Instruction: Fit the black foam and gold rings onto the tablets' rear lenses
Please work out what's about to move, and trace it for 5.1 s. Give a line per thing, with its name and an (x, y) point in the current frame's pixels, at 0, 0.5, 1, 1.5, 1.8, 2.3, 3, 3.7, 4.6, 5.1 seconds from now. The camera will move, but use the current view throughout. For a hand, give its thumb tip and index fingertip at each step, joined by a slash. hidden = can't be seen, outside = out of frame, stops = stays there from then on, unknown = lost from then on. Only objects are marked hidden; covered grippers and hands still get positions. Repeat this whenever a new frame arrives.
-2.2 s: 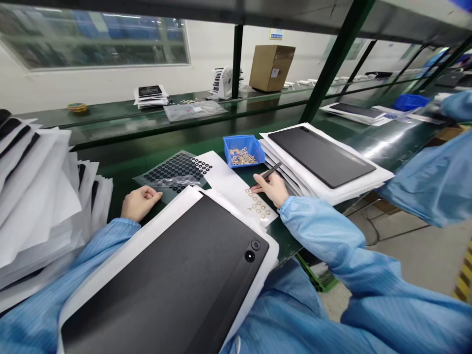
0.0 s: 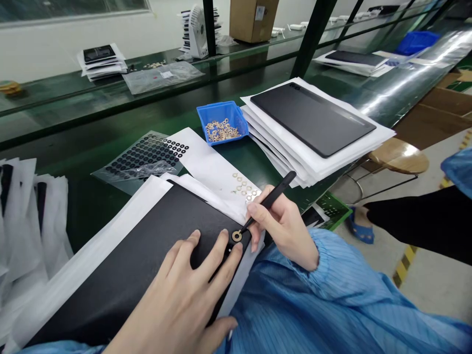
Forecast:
black tweezers: (271, 198) (271, 198) (282, 210) (287, 214) (289, 217) (257, 90) (144, 137) (122, 158) (121, 171) (123, 170)
clear sheet of black foam rings: (142, 161) (142, 161) (142, 161) (142, 161) (142, 161) (142, 161) (151, 166) stops
left hand: (228, 318)/(248, 252) (225, 311)/(247, 252) (239, 307)/(235, 240) (242, 297)/(234, 237) (240, 301)/(232, 237) (207, 289)/(209, 233) (105, 180)/(102, 183) (127, 173)/(128, 173) (119, 171)/(121, 170) (124, 171)/(125, 171)
right hand: (246, 204)/(256, 211) (244, 205)/(255, 213) (251, 215)/(256, 221) (255, 221)/(260, 221) (250, 224)/(258, 222) (221, 103)/(228, 110) (142, 145)/(147, 146) (123, 162)/(129, 168) (126, 170)/(122, 175) (119, 176)/(127, 178)

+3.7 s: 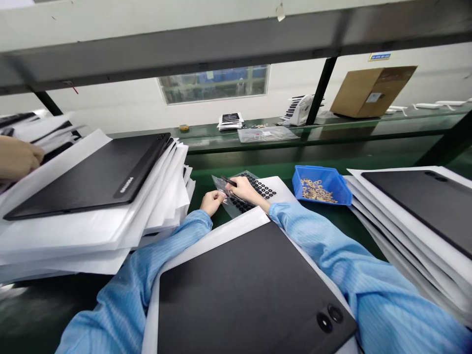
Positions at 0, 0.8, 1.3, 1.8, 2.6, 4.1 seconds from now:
black tweezers: (230, 182) (226, 190) (228, 190) (229, 188) (316, 249) (339, 287)
left hand: (226, 192)/(225, 192) (222, 189)/(221, 188) (224, 190)/(223, 190) (221, 189)/(219, 187) (219, 192)/(214, 186) (220, 197)/(214, 192)
right hand: (230, 185)/(230, 190) (230, 191)/(225, 193) (224, 193)/(226, 196) (227, 192)/(231, 198) (309, 269)/(315, 277) (329, 315)/(348, 320)

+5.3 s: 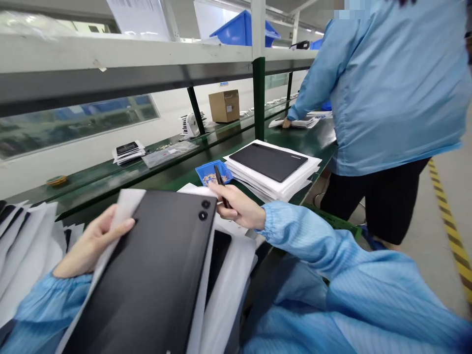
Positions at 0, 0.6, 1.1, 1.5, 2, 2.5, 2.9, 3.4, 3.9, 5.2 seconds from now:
black tweezers: (221, 186) (265, 156) (287, 140) (207, 174) (139, 217) (148, 199) (184, 177) (244, 191) stops
black tablet back with white liner: (147, 275) (238, 190) (273, 157) (266, 160) stops
left hand: (144, 221)/(138, 213) (147, 212)/(137, 216) (131, 229)/(124, 233) (135, 232)/(127, 235) (133, 228)/(127, 230) (142, 228)/(128, 234) (139, 228)/(128, 232) (164, 228)/(156, 236) stops

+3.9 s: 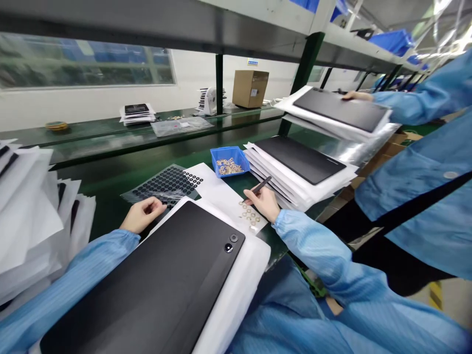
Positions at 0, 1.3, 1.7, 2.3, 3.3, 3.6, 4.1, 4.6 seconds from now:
black tweezers: (258, 188) (261, 188) (262, 202) (259, 208) (257, 207) (258, 208) (268, 209) (269, 213)
small gold ring: hidden hidden (244, 222) (235, 235) (235, 231) stops
left hand: (168, 207)/(157, 213) (168, 206)/(158, 213) (168, 203)/(159, 208) (232, 277)/(239, 247) (227, 292)/(241, 255) (226, 292)/(241, 256) (245, 267)/(236, 242) (248, 261)/(235, 239)
right hand: (243, 191)/(249, 194) (245, 189)/(248, 194) (245, 199)/(251, 211) (242, 208)/(249, 218) (241, 207)/(249, 219) (240, 210)/(249, 221) (247, 215)/(251, 219) (245, 222)/(250, 223)

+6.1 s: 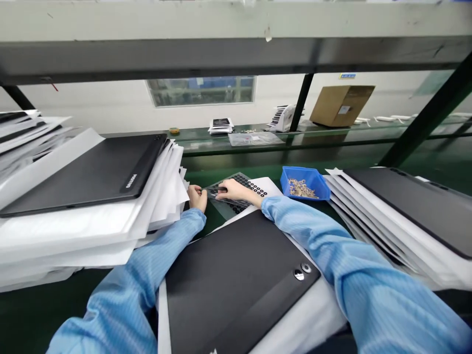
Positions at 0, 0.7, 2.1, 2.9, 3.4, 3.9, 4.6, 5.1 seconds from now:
black tweezers: (221, 190) (233, 175) (220, 186) (234, 174) (324, 246) (316, 246) (350, 236) (353, 255)
left hand: (203, 184)/(200, 184) (217, 187)/(218, 188) (219, 186)/(219, 188) (213, 183)/(212, 184) (276, 308)/(289, 286) (273, 294)/(291, 293) (287, 295)/(303, 274) (285, 298)/(303, 276)
right hand: (217, 196)/(222, 194) (227, 179)/(232, 183) (220, 192)/(222, 196) (228, 185)/(231, 189) (311, 266)/(315, 272) (306, 264)/(313, 271) (323, 233)/(322, 261) (328, 244)/(334, 263)

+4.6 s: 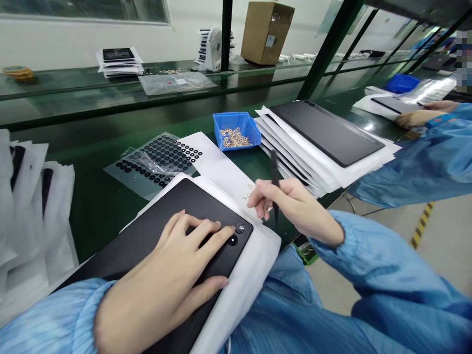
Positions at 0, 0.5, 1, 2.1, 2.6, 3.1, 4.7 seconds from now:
black tweezers: (275, 182) (278, 200) (275, 200) (275, 198) (275, 198) (270, 108) (226, 163)
black tablet back with white liner: (159, 261) (159, 261) (159, 261) (159, 261) (159, 261) (159, 261) (149, 310)
left hand: (223, 269)/(237, 237) (222, 270)/(238, 236) (222, 270)/(239, 236) (222, 267)/(236, 236) (223, 269)/(231, 234) (225, 269)/(232, 237) (175, 194)/(163, 192)
right hand: (250, 189)/(254, 215) (256, 199)/(264, 212) (252, 199)/(263, 215) (250, 199)/(261, 214) (247, 198)/(260, 213) (244, 118)/(249, 127) (210, 175)/(230, 182)

